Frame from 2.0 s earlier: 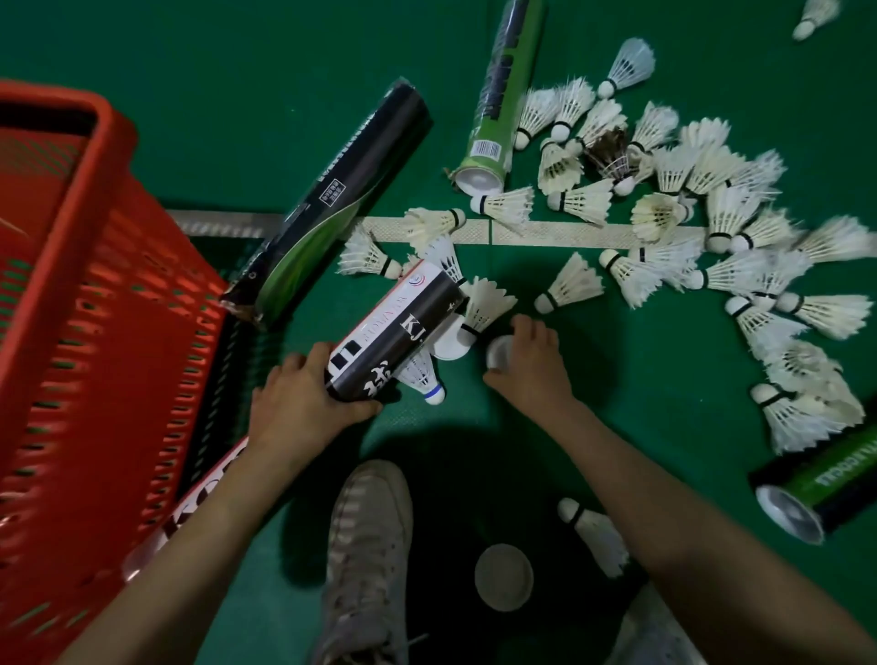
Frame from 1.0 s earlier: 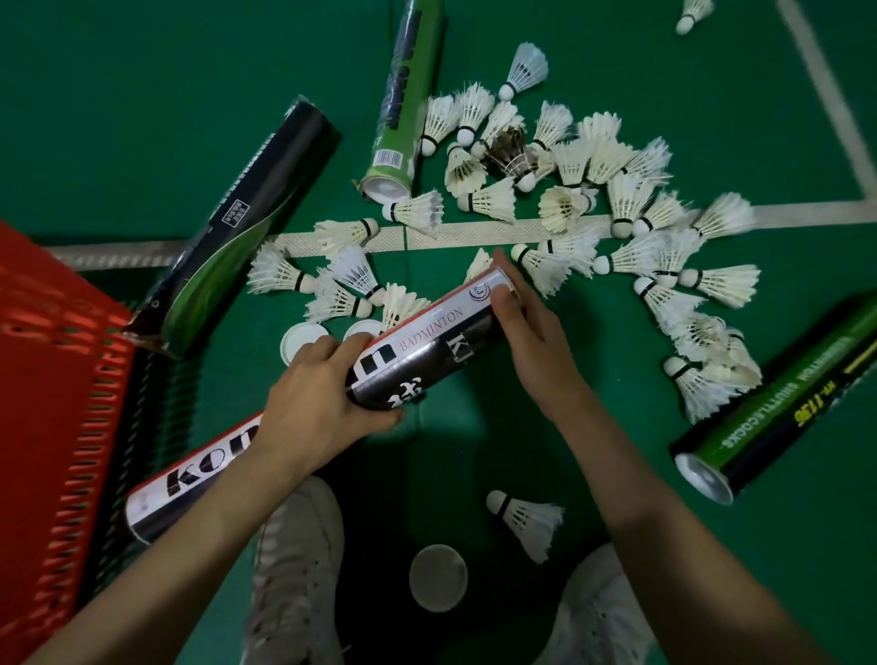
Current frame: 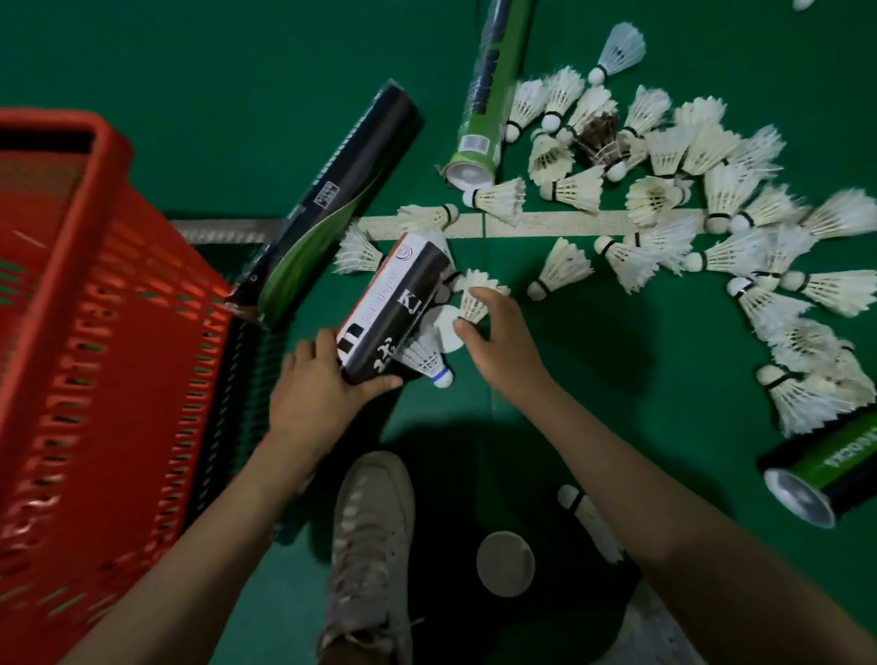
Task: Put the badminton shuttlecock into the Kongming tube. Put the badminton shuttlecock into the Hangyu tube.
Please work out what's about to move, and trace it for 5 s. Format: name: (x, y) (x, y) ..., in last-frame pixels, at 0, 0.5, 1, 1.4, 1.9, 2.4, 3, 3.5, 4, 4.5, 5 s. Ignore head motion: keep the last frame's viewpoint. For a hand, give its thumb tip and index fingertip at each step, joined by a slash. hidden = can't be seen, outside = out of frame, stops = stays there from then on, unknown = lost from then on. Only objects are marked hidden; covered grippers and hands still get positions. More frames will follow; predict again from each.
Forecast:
red, white and black Kongming tube: (336, 384) (296, 422) (304, 461) (310, 443) stops
black and green Hangyu tube: (836, 466) (836, 466) (836, 466) (836, 466) outside outside (684, 246) (501, 312) (390, 344) (342, 390) (369, 400)
white feather shuttlecock: (478, 298) (497, 294) (497, 294) (497, 294) (497, 294) (497, 294) (497, 294) (497, 294) (497, 294) (501, 310) (577, 293)
white feather shuttlecock: (560, 269) (560, 269) (560, 269) (560, 269) (560, 269) (560, 269) (560, 269) (560, 269) (560, 269) (560, 269) (577, 278)
white shuttlecock with blue band: (428, 359) (406, 357) (429, 405) stops
left hand: (401, 379)/(339, 343) (354, 389)/(286, 366) (383, 383)/(345, 327) (594, 384)/(590, 347) (705, 425)/(694, 393) (758, 336)/(755, 371) (507, 374)/(502, 296) (475, 365)/(476, 275) (442, 348)/(405, 273) (419, 383)/(379, 316) (443, 402)/(427, 317)
right hand: (457, 320)/(467, 294) (416, 384)/(420, 350) (455, 350)/(471, 303) (638, 359)/(662, 331) (813, 425)/outside (837, 326)/outside (656, 194)/(686, 223) (596, 240)/(639, 268) (551, 281)/(568, 253) (515, 321)/(521, 310) (600, 298)/(594, 261)

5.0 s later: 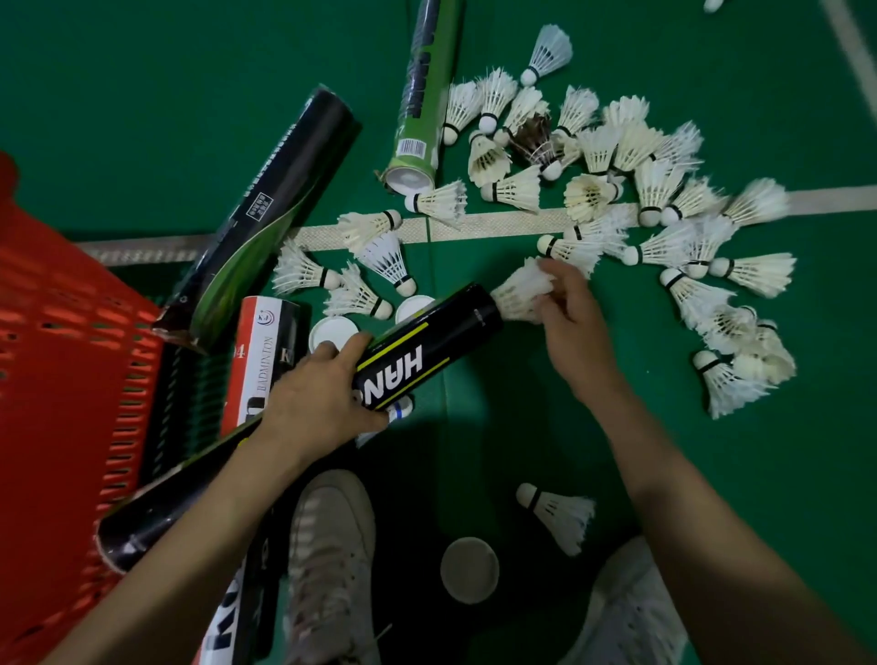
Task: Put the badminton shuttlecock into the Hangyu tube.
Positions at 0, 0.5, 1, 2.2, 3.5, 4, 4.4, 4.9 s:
black and green Hangyu tube: (304, 422) (334, 411) (330, 423) (364, 472) (380, 361) (410, 353) (447, 299) (403, 303)
white feather shuttlecock: (520, 279) (537, 286) (548, 292) hidden hidden hidden hidden hidden
white feather shuttlecock: (558, 514) (558, 514) (558, 514) (558, 448) hidden hidden hidden hidden
white feather shuttlecock: (603, 232) (603, 232) (603, 232) (603, 232) (603, 232) (603, 232) (591, 229) (591, 247)
left hand: (391, 415)/(370, 328) (419, 401)/(388, 321) (412, 412)/(386, 331) (440, 463)/(426, 380) (449, 375)/(432, 296) (472, 369)/(467, 286) (514, 332)/(499, 259) (475, 321)/(452, 255)
right hand: (538, 298)/(530, 262) (545, 273)/(531, 267) (558, 280)/(572, 263) (545, 447)/(557, 444) (582, 248)/(590, 222) (586, 235)/(576, 223) (626, 196)/(612, 199) (615, 225)/(610, 224)

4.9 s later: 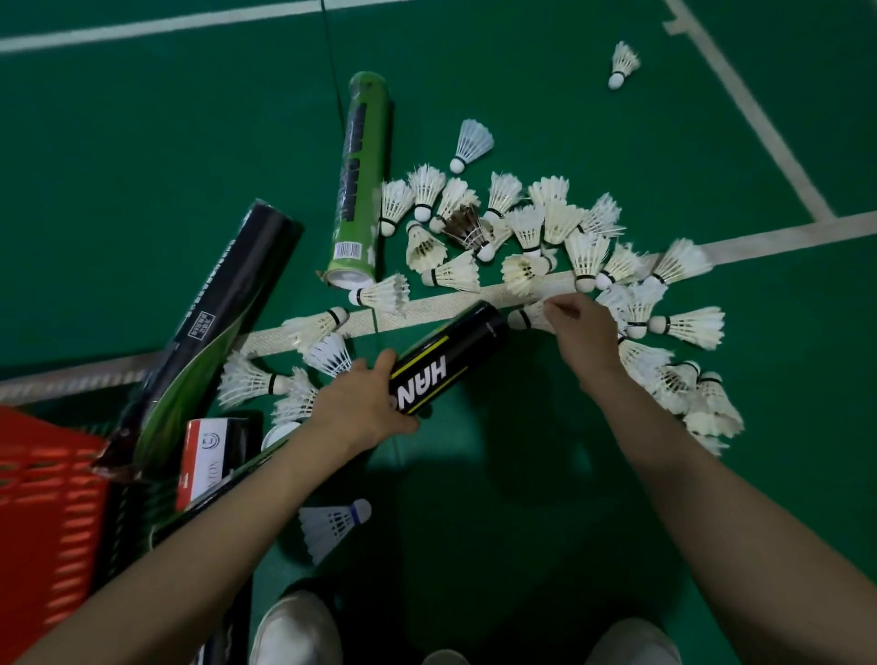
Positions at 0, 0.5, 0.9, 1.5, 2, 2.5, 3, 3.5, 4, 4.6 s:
black and green Hangyu tube: (336, 428) (365, 451) (379, 448) (355, 468) (367, 473) (389, 480) (356, 486) (375, 472) (391, 484) (419, 490)
white feather shuttlecock: (599, 314) (599, 314) (597, 313) (547, 348) hidden hidden hidden hidden hidden hidden
white feather shuttlecock: (641, 358) (641, 358) (641, 358) (641, 358) (641, 358) (633, 355) (576, 381) hidden hidden hidden
left hand: (422, 419)/(394, 353) (443, 449)/(424, 366) (465, 444)/(436, 372) (439, 463)/(414, 379) (451, 471)/(440, 388) (474, 478)/(454, 395) (446, 478)/(423, 396) (452, 480)/(439, 388) (475, 487)/(456, 399) (506, 489)/(467, 416)
right hand: (547, 305)/(544, 301) (547, 319)/(533, 304) (578, 324)/(585, 310) (565, 345)/(564, 319) (543, 365)/(539, 349) (618, 369)/(621, 355) (591, 370)/(591, 351) (565, 352)/(558, 328) (567, 374)/(563, 365) (635, 395)/(646, 374)

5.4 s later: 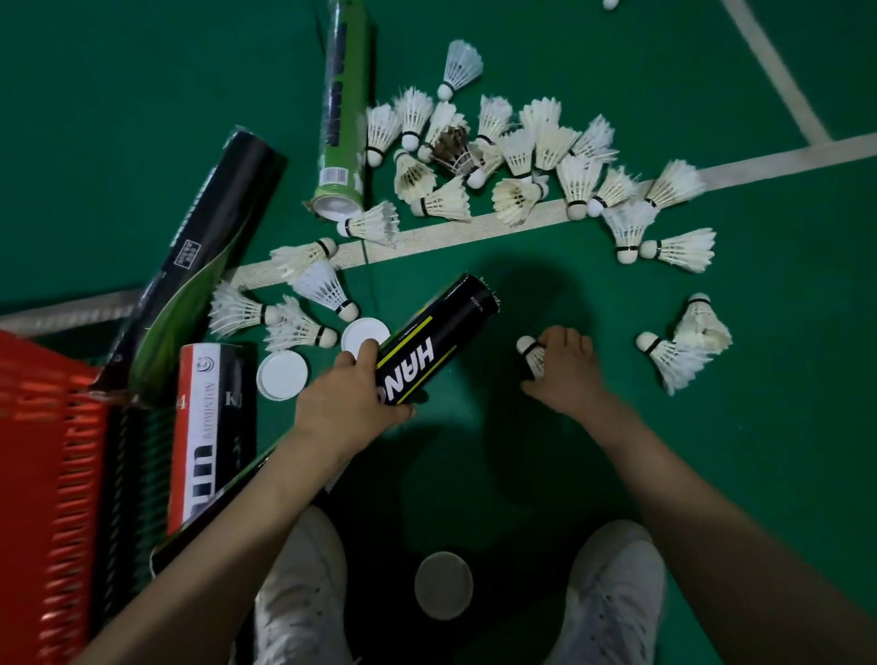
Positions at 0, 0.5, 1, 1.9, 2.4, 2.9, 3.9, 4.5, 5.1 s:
black and green Hangyu tube: (332, 425) (294, 423) (326, 406) (381, 419) (358, 431) (328, 439) (416, 401) (396, 417) (297, 429)
white feather shuttlecock: (539, 358) (503, 286) hidden hidden hidden hidden hidden hidden hidden
white feather shuttlecock: (670, 359) (670, 359) (670, 359) (664, 353) (519, 386) (517, 381) hidden hidden hidden
white feather shuttlecock: (702, 324) (702, 324) (702, 324) (702, 324) (702, 324) (702, 324) (702, 324) (686, 321) (499, 275)
left hand: (416, 406)/(374, 353) (382, 408)/(344, 325) (401, 408)/(381, 321) (468, 419)/(447, 338) (444, 420)/(411, 348) (419, 424)/(384, 354) (494, 415)/(480, 329) (486, 422)/(466, 338) (387, 415)/(349, 332)
right hand: (521, 380)/(543, 342) (503, 255)/(511, 263) (499, 229)/(458, 246) (652, 370)/(662, 350) (529, 356)/(530, 329) (510, 390)/(527, 372) (617, 267)/(576, 282) (657, 336)/(660, 324) (503, 271)/(509, 259)

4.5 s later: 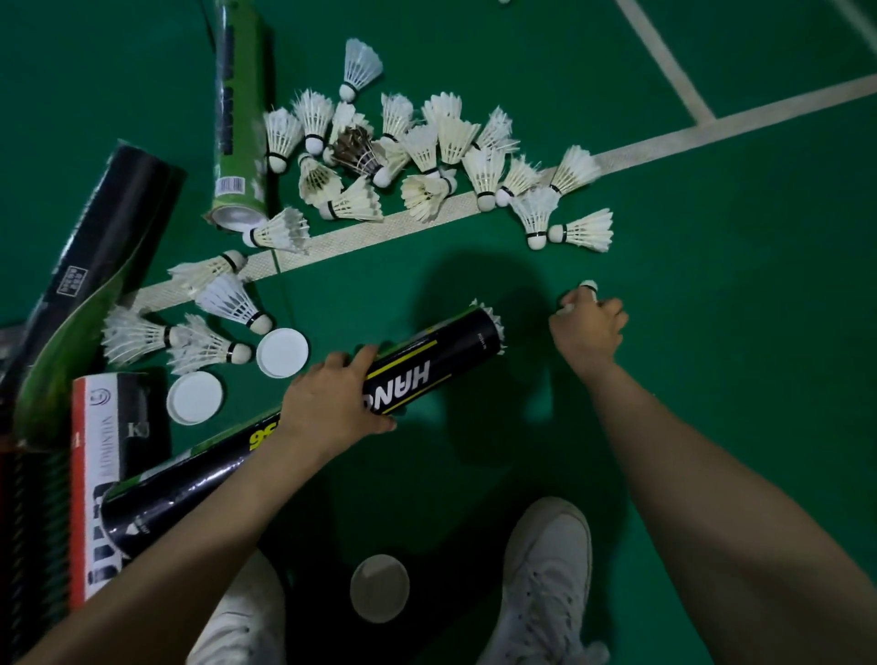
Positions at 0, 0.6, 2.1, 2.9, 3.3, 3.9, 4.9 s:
black and green Hangyu tube: (304, 428) (192, 453) (112, 498) (188, 469) (243, 407) (329, 333) (294, 372)
white feather shuttlecock: (585, 300) (380, 274) hidden hidden hidden hidden hidden
white shuttlecock with blue band: (254, 476) (254, 476) (238, 481) (389, 295) (404, 249) hidden hidden
white feather shuttlecock: (536, 217) (536, 217) (536, 217) (536, 217) (536, 217) (529, 208) (456, 223)
left hand: (398, 420)/(374, 339) (291, 426)/(246, 346) (203, 454)/(138, 397) (277, 442)/(231, 372) (325, 394)/(285, 317) (407, 325)/(375, 261) (366, 366)/(331, 290)
right hand: (565, 317)/(568, 305) (396, 268)/(402, 256) (263, 478)/(212, 439) (382, 284)/(391, 296) (416, 215)/(393, 216) (509, 218)/(523, 192) (458, 226)/(462, 236)

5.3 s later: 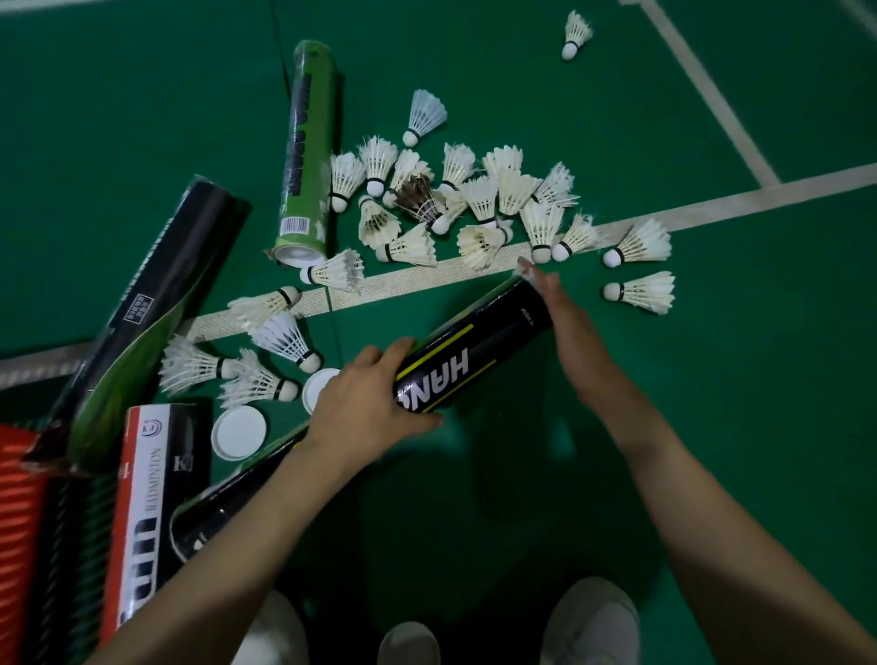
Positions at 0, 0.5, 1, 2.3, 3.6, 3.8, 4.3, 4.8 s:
black and green Hangyu tube: (363, 414) (406, 379) (380, 402) (384, 391) (310, 468) (295, 503) (275, 554) (263, 553)
translucent white tube lid: (408, 647) (408, 647) (408, 647) (408, 647) (408, 647) (408, 647) (408, 647) (427, 482)
white feather shuttlecock: (643, 292) (634, 292) (602, 284) hidden (475, 326) stops
left hand: (447, 414)/(415, 331) (481, 383)/(453, 312) (460, 401)/(429, 330) (465, 392)/(437, 317) (375, 456)/(337, 395) (361, 491)/(327, 427) (352, 541)/(316, 465) (350, 541)/(315, 465)
right hand: (552, 266)/(515, 255) (631, 287)/(637, 275) (602, 289)/(600, 289) (554, 257)/(528, 264) (468, 360)/(484, 327) (426, 467)/(427, 442) (433, 658)/(409, 601) (446, 476)/(443, 456)

